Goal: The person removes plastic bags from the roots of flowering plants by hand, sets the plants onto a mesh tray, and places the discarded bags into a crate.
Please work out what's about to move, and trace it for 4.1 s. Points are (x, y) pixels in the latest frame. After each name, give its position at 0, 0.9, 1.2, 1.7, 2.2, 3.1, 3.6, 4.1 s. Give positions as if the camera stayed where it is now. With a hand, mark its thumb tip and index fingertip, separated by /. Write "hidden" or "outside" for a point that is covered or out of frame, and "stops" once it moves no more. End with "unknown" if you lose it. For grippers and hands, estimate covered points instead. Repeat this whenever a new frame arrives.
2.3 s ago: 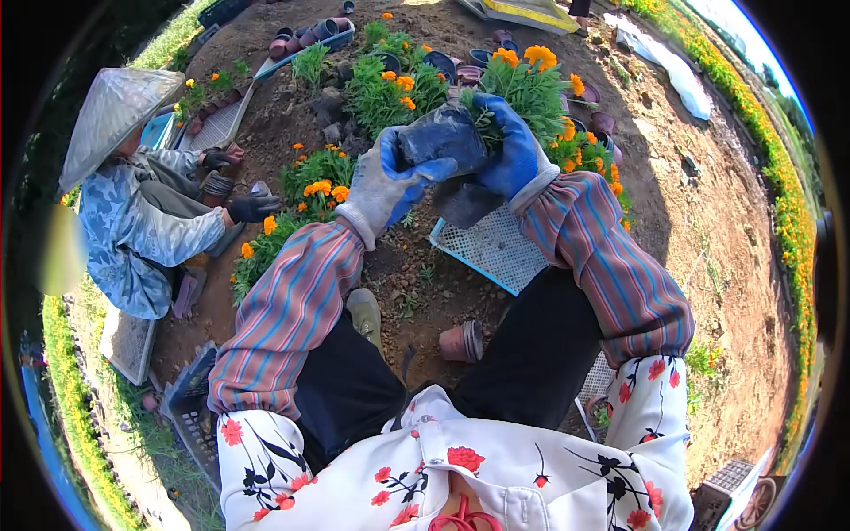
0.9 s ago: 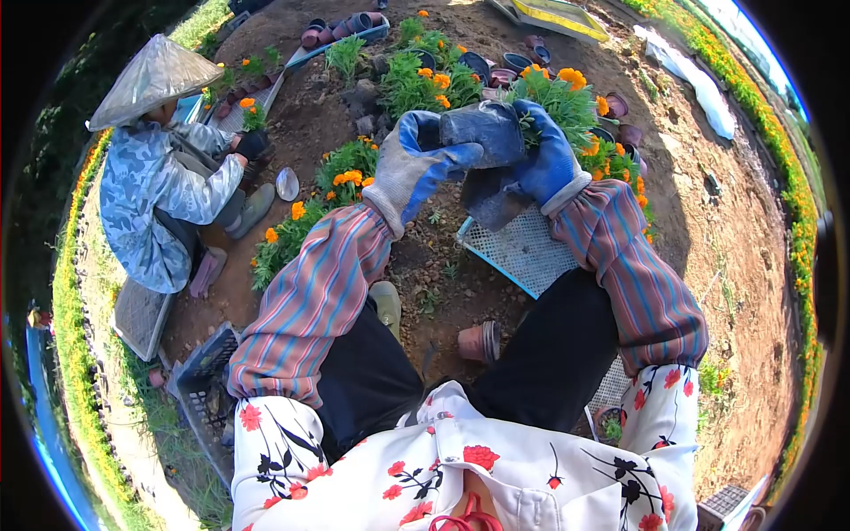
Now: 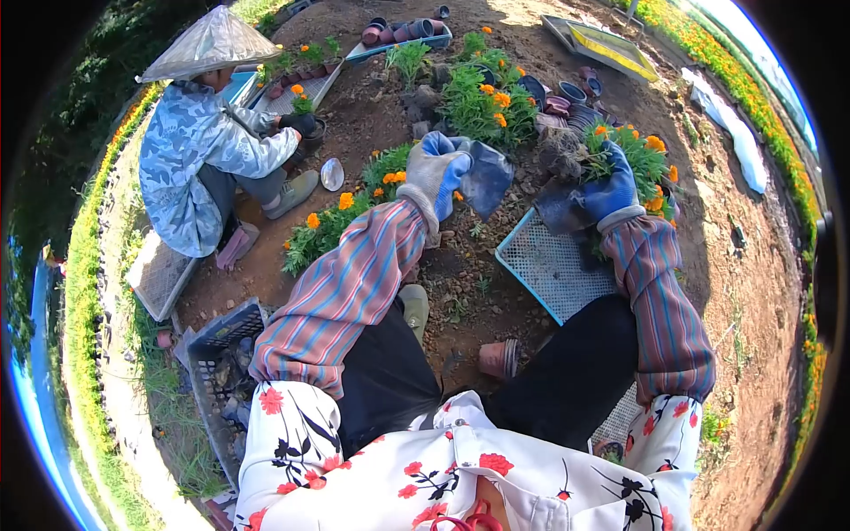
bunch of orange marigolds: (614, 159) (609, 155) (612, 157) (610, 159) (578, 142) (580, 142) (436, 126) (350, 141)
black plastic root bag: (483, 178) (514, 245) (517, 251) (512, 258) (493, 253) (430, 240) (224, 317) (249, 355)
black plastic root bag: (562, 210) (551, 198) (550, 200) (554, 203) (527, 195) (458, 181) (227, 302) hidden
left hand: (467, 151)/(459, 150) (549, 213)/(540, 207) (543, 212)/(545, 220) (545, 220)/(540, 226) (501, 218)/(497, 220) (437, 207)/(446, 198) (228, 328)/(221, 315) (264, 381)/(238, 363)
right hand: (605, 145)/(595, 136) (601, 139)/(591, 128) (603, 137)/(590, 129) (605, 142)/(594, 133) (560, 157)/(562, 129) (566, 132)/(552, 124) (420, 155)/(417, 140) (339, 124)/(332, 128)

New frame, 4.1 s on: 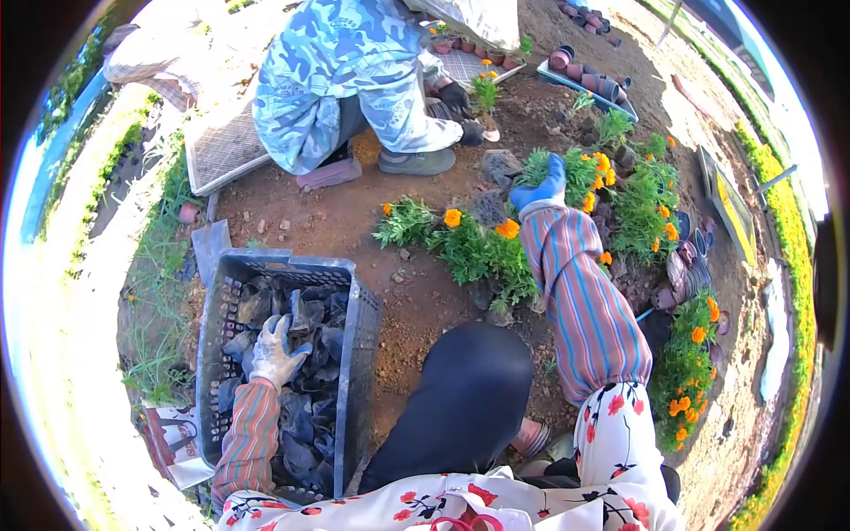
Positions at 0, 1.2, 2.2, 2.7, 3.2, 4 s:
large bunch of orange marigolds: hidden (684, 412) (684, 412) (687, 420) (708, 454) (740, 456)
left hand: (306, 352)/(284, 317) (632, 297)/(637, 264) (701, 360)/(695, 355) (693, 370)/(686, 366) (682, 386)/(678, 381) (670, 402)/(676, 388)
right hand: (554, 156)/(542, 152) (639, 452)/(633, 453) (649, 410)/(659, 406) (655, 413)/(660, 414) (667, 440)/(676, 432) (698, 433)/(702, 407)

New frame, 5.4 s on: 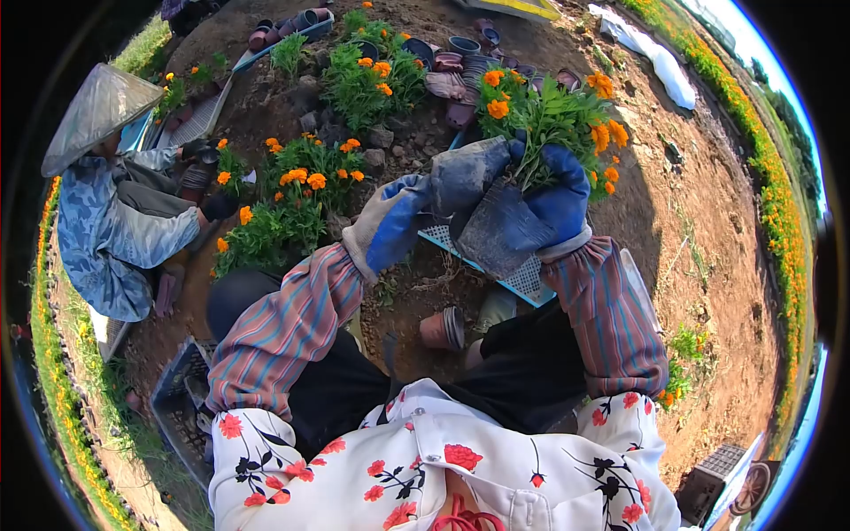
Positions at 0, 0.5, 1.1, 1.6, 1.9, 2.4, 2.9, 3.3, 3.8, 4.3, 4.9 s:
large bunch of orange marigolds: (547, 130) (545, 137) (552, 143) (558, 143) (548, 153) (539, 142) (544, 137) (557, 138) (537, 142) (526, 134) (539, 115)
black plastic root bag: (465, 173) (459, 191) (442, 240) (443, 267) (452, 280) (441, 267) (443, 281) (397, 275) (426, 294) (416, 284) (400, 287)
black plastic root bag: (501, 231) (493, 248) (498, 217) (493, 202) (479, 212) (465, 193) (478, 203) (418, 212) (473, 279) (462, 272) (431, 276)
black plastic root bag: hidden hidden hidden hidden hidden hidden hidden (505, 209) hidden hidden (456, 190)
left hand: (422, 182)/(443, 178) (426, 197)/(436, 190) (444, 202)/(450, 192) (457, 225)/(454, 206) (481, 240)/(464, 215) (464, 217)/(453, 200) (453, 244)/(458, 230) (408, 227)/(414, 216) (467, 250)/(470, 205) (457, 233)/(458, 205) (432, 230)/(441, 219)
right hand: (549, 158)/(535, 141) (540, 175)/(531, 154) (554, 165)/(542, 150) (554, 158)/(545, 146) (514, 173)/(523, 151) (533, 145)/(519, 136) (542, 137)/(533, 129) (580, 130)/(572, 123) (551, 126)/(542, 117) (533, 120)/(527, 111) (553, 107)/(539, 92)

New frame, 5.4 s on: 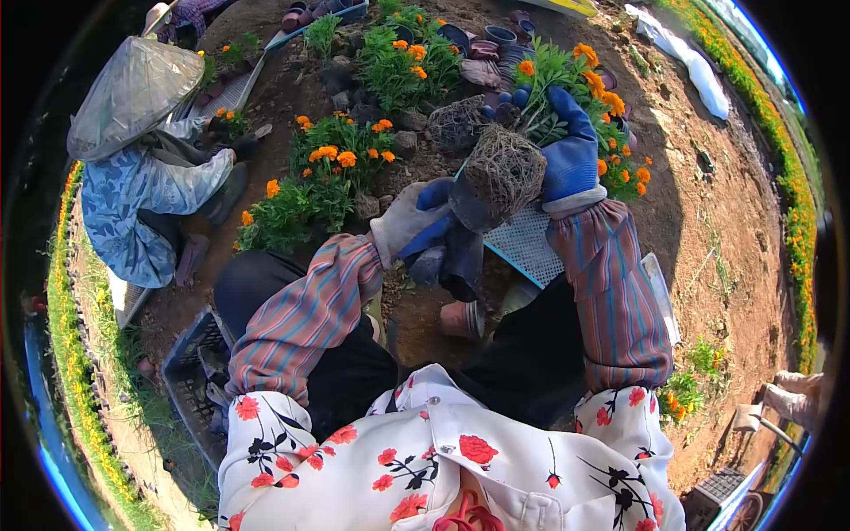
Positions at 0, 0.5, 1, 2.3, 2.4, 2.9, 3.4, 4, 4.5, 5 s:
large bunch of orange marigolds: (545, 109) (563, 118) (533, 110) (422, 155) (403, 135) (318, 155) (220, 155) (218, 168) (267, 135) hidden
black plastic root bag: (425, 265) (406, 269) (153, 351) hidden hidden hidden hidden hidden hidden hidden
black plastic root bag: (461, 262) (440, 259) (162, 326) hidden hidden hidden hidden hidden hidden hidden
black plastic root bag: (471, 203) (464, 194) (125, 286) hidden hidden hidden hidden hidden hidden hidden
left hand: (459, 206)/(471, 194) (429, 212)/(433, 207) (127, 319)/(122, 313) (192, 354)/(171, 343) (202, 316)/(187, 301) (356, 193)/(346, 168) (254, 154)/(261, 143) (235, 165)/(242, 158) (265, 155)/(264, 150) (467, 151)/(474, 135)
right hand: (562, 100)/(544, 82) (580, 106)/(574, 99) (523, 113)/(511, 113) (413, 186)/(407, 171) (389, 173)/(390, 157) (318, 183)/(323, 148) (356, 155)/(365, 128) (518, 199)/(514, 205) (556, 207)/(576, 206) (536, 212)/(536, 210)

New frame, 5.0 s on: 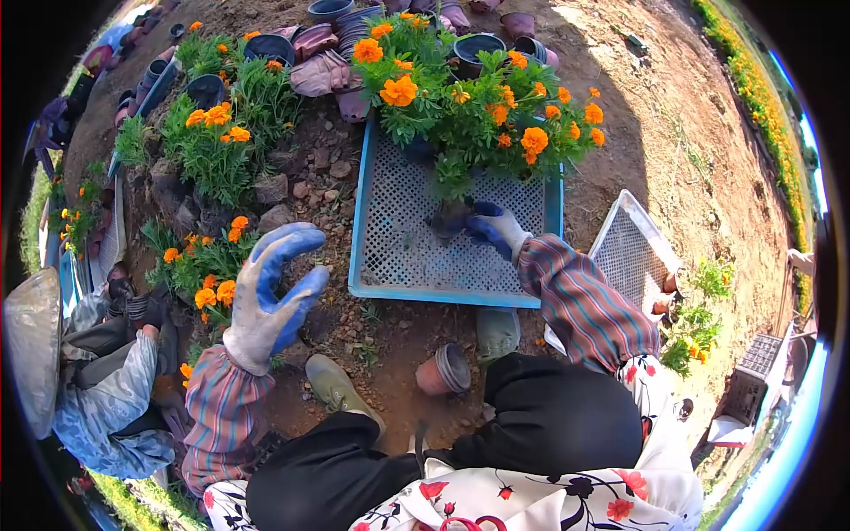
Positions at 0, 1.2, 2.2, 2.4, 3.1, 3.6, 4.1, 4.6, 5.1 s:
small green seedling: (454, 183) (404, 245) (337, 192) (248, 191) stops
black plastic root bag: (450, 219) (369, 294) (329, 325) (328, 329) (332, 328) (335, 331) (344, 326) (335, 328) (347, 346)
leafy marigold plant: hidden hidden hidden hidden (405, 90) (405, 90) (412, 90) (421, 73) (368, 209)
black plastic root bag: hidden hidden hidden hidden hidden hidden (414, 142) (386, 141) (331, 285)
left hand: (323, 277)/(319, 242) (379, 324)/(351, 279) (321, 316)/(318, 314) (323, 321)/(318, 307) (319, 309)/(322, 302) (321, 297)/(327, 312) (328, 292)/(337, 304) (319, 295)/(327, 296) (340, 312)/(336, 271)
right hand: (468, 220)/(468, 211) (375, 280)/(357, 287) (316, 208)/(309, 214) (242, 184)/(255, 175) (284, 225)/(294, 201) (487, 196)/(494, 201) (394, 117)/(416, 104) (397, 103)/(391, 104) (346, 251)/(330, 255)

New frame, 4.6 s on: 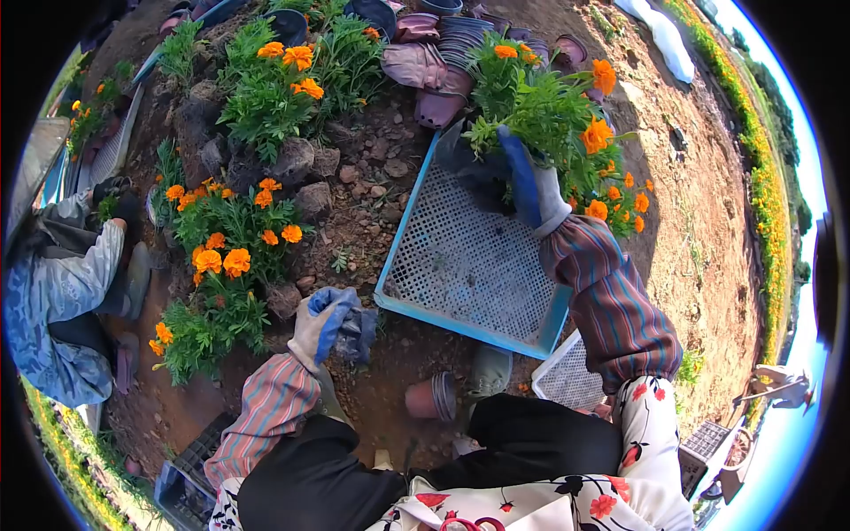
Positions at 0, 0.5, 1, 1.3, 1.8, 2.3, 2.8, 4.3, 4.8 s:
black plastic root bag: (355, 335) (376, 361) (373, 359) (363, 364) (352, 364) (328, 378) (328, 381) (377, 368) (374, 394)
leafy marigold plant: (545, 119) (463, 234) (453, 241) (433, 237) (396, 235) (428, 201) (216, 156) hidden hidden
black plastic root bag: (478, 166) (377, 293) (390, 282) (387, 287) (374, 302) (331, 329) (345, 355) (375, 349) (371, 377)
marigolds with bagged roots: (561, 175) (561, 175) (561, 175) (561, 175) (561, 175) (561, 175) (561, 175) (563, 179) (542, 170)
left hand: (348, 296)/(353, 297) (385, 326)/(382, 278) (368, 310)/(381, 302) (359, 319)/(368, 314) (350, 333)/(355, 318) (326, 343)/(321, 344) (323, 346)/(339, 332) (371, 325)/(372, 316) (363, 351)/(367, 346)
right hand: (507, 135)/(495, 131) (410, 264)/(383, 260) (410, 259)/(394, 260) (399, 261)/(384, 263) (383, 265)/(365, 267) (389, 205)/(378, 206) (264, 126)/(259, 136) (523, 204)/(542, 199) (510, 199)/(546, 183)

